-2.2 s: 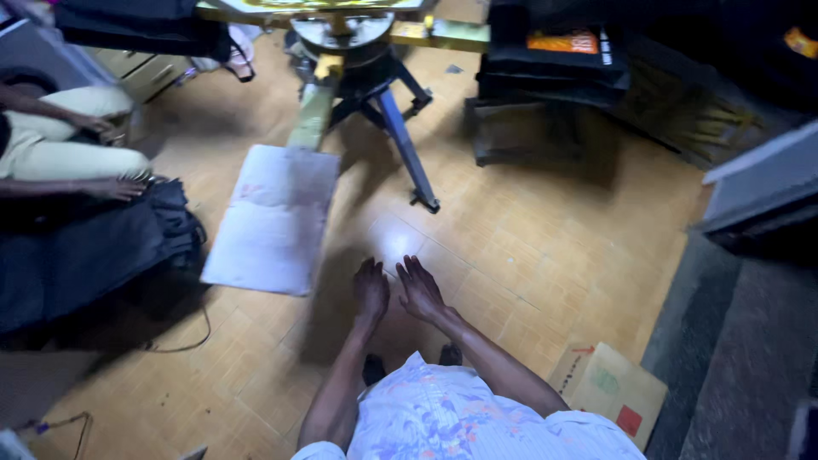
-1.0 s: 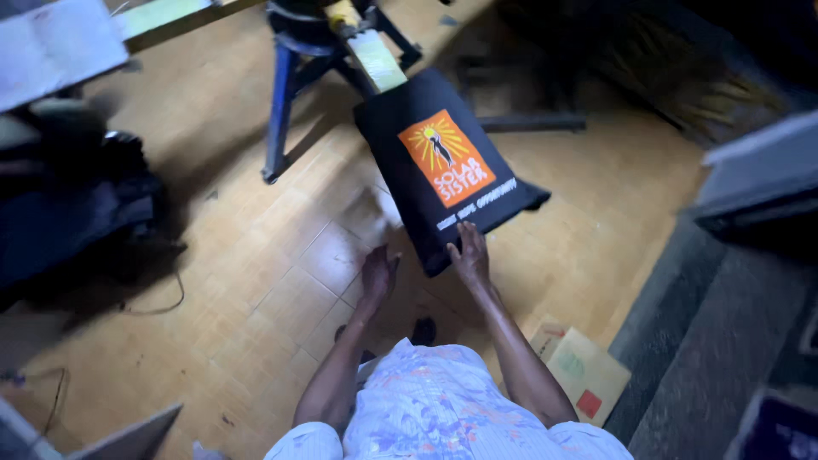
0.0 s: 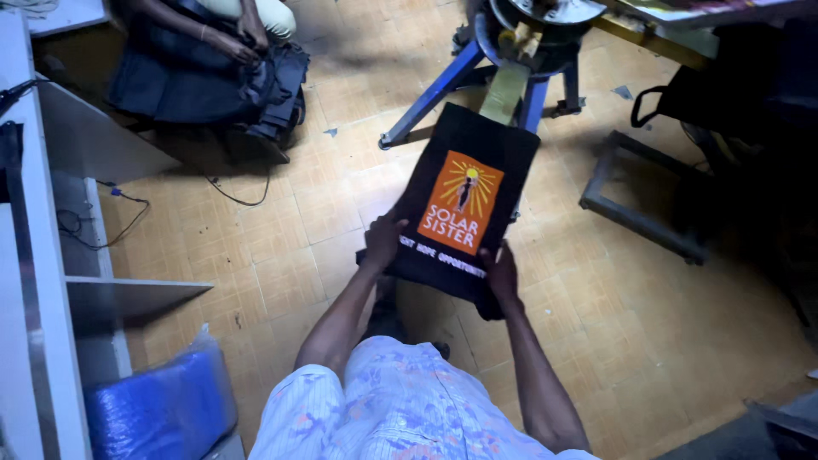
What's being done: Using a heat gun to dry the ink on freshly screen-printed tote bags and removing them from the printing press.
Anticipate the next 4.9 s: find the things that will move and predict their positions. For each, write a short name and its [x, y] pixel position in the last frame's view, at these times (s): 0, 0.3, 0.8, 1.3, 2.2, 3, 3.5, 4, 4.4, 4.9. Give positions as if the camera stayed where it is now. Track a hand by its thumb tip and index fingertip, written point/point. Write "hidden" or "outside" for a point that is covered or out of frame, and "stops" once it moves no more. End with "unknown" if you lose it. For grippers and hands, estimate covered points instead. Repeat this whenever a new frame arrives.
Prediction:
black tote bag with Solar Sister logo: [458, 204] [474, 220] [474, 236] [468, 239] [474, 216] [465, 195] [460, 213] [452, 251] [438, 306] [461, 453]
rotary screen printing press: [537, 23] [533, 49] stops
left hand: [405, 218]/[395, 210] [450, 192]/[437, 172] [476, 191]/[478, 164] [481, 182]/[487, 146] [437, 193]/[416, 187] [376, 229]/[367, 233] [367, 241]/[360, 243] [360, 289]/[352, 288] [339, 330]/[333, 327] [342, 352]/[330, 349]
right hand: [480, 247]/[497, 240] [506, 198]/[531, 179] [494, 166]/[519, 146] [508, 166]/[518, 169] [505, 220]/[501, 233] [497, 290]/[496, 287] [532, 301]/[533, 300] [539, 350]/[538, 351] [527, 408]/[528, 407] outside

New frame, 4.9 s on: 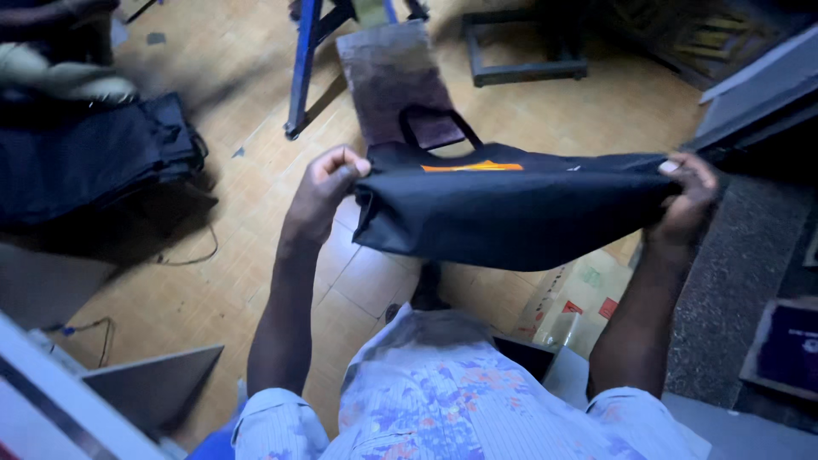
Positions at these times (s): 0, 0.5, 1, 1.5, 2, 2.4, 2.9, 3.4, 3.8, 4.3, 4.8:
black tote bag with Solar Sister logo: [505, 202] [637, 207] [654, 193] [686, 161] [710, 124] [748, 63] outside outside outside outside outside
left hand: [370, 169]/[361, 178] [523, 89]/[515, 95] [601, 79]/[594, 92] [655, 59]/[648, 63] [692, 17]/[687, 22] outside outside outside outside outside outside
right hand: [667, 171]/[670, 165] outside [803, 234]/[813, 236] outside outside outside outside outside outside outside outside

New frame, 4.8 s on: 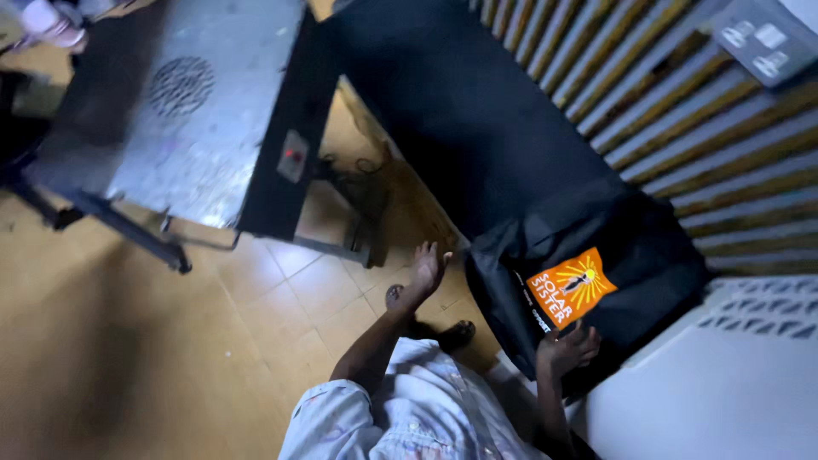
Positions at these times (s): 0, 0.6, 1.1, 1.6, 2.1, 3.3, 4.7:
left hand: [452, 253]/[438, 242] [365, 272]/[354, 267] [267, 290]/[264, 290] [170, 320]/[165, 318] [61, 368]/[59, 368] outside outside
right hand: [561, 331]/[584, 323] [474, 281]/[484, 265] [341, 277]/[337, 262] [250, 278]/[241, 259] [136, 289]/[120, 271] outside [7, 386]/[10, 374]

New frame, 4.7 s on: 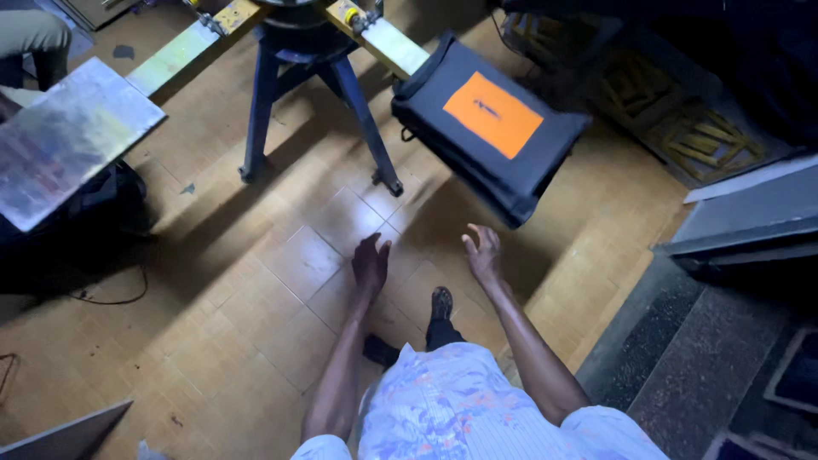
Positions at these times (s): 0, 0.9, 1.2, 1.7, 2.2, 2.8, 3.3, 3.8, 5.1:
black tote bag with orange print: [491, 124] [335, 213] [308, 207] [303, 206] [312, 193] stops
rotary screen printing press: [300, 15] [298, 12] [284, 3] [275, 11] [315, 33] stops
left hand: [387, 241]/[378, 233] [359, 268]/[339, 264] [340, 272]/[317, 267] [295, 283]/[268, 274] [178, 350]/[149, 354] [49, 392]/[18, 401] outside outside outside
right hand: [464, 237]/[467, 225] [391, 280]/[386, 264] [363, 292]/[352, 276] [307, 296]/[292, 273] [220, 325]/[198, 304] [74, 353]/[50, 338] outside outside outside

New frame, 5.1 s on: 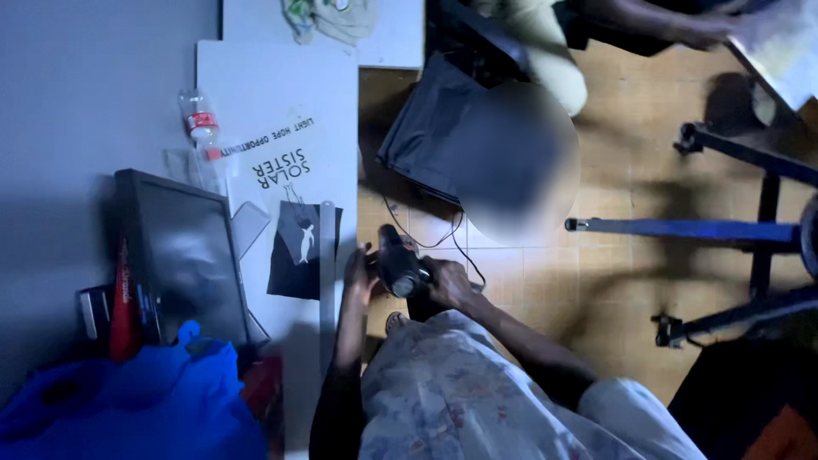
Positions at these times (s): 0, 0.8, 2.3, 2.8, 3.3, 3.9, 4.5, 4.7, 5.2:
black tote bag with orange print: [760, 406] [760, 406] [760, 406] [760, 406] [760, 406] [770, 454] stops
black heat gun: [400, 263] [568, 443] outside outside outside outside outside outside outside
left hand: [358, 243]/[368, 242] [559, 349]/[554, 349] outside outside outside outside/[752, 448] outside/[749, 452] outside/[745, 448] outside/[765, 434]
right hand: [426, 287]/[424, 270] [539, 447]/[543, 440] outside outside outside outside outside outside outside

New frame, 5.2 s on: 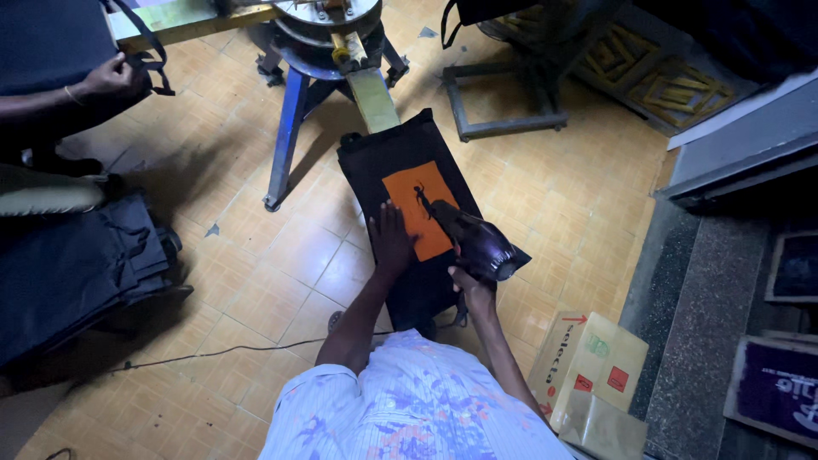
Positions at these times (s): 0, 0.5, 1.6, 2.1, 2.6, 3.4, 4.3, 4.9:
black tote bag with orange print: [418, 213] [419, 216] [414, 220] [394, 224] [316, 238] [105, 77] stops
black tote bag with orange print: hidden hidden hidden hidden [551, 36] [551, 36] [465, 208] [405, 229]
black heat gun: [479, 244] [468, 236] [500, 234] [478, 273] [415, 294] [419, 286] [515, 300] [441, 289]
rotary screen printing press: [329, 28] [329, 28] [329, 28] [332, 25] [318, 39] [326, 33] [338, 35] [338, 48]
left hand: [425, 231]/[400, 204] [417, 219]/[393, 192] [409, 218]/[387, 190] [409, 226]/[385, 200] [338, 254]/[310, 237] [350, 253]/[330, 246] [443, 249]/[430, 226] [391, 266]/[368, 244]
right hand: [451, 271]/[455, 282] [444, 260]/[448, 272] [473, 255]/[477, 253] [459, 292]/[464, 295] [418, 321]/[419, 310] [400, 314]/[415, 309] [495, 299]/[504, 298] [437, 300]/[443, 301]

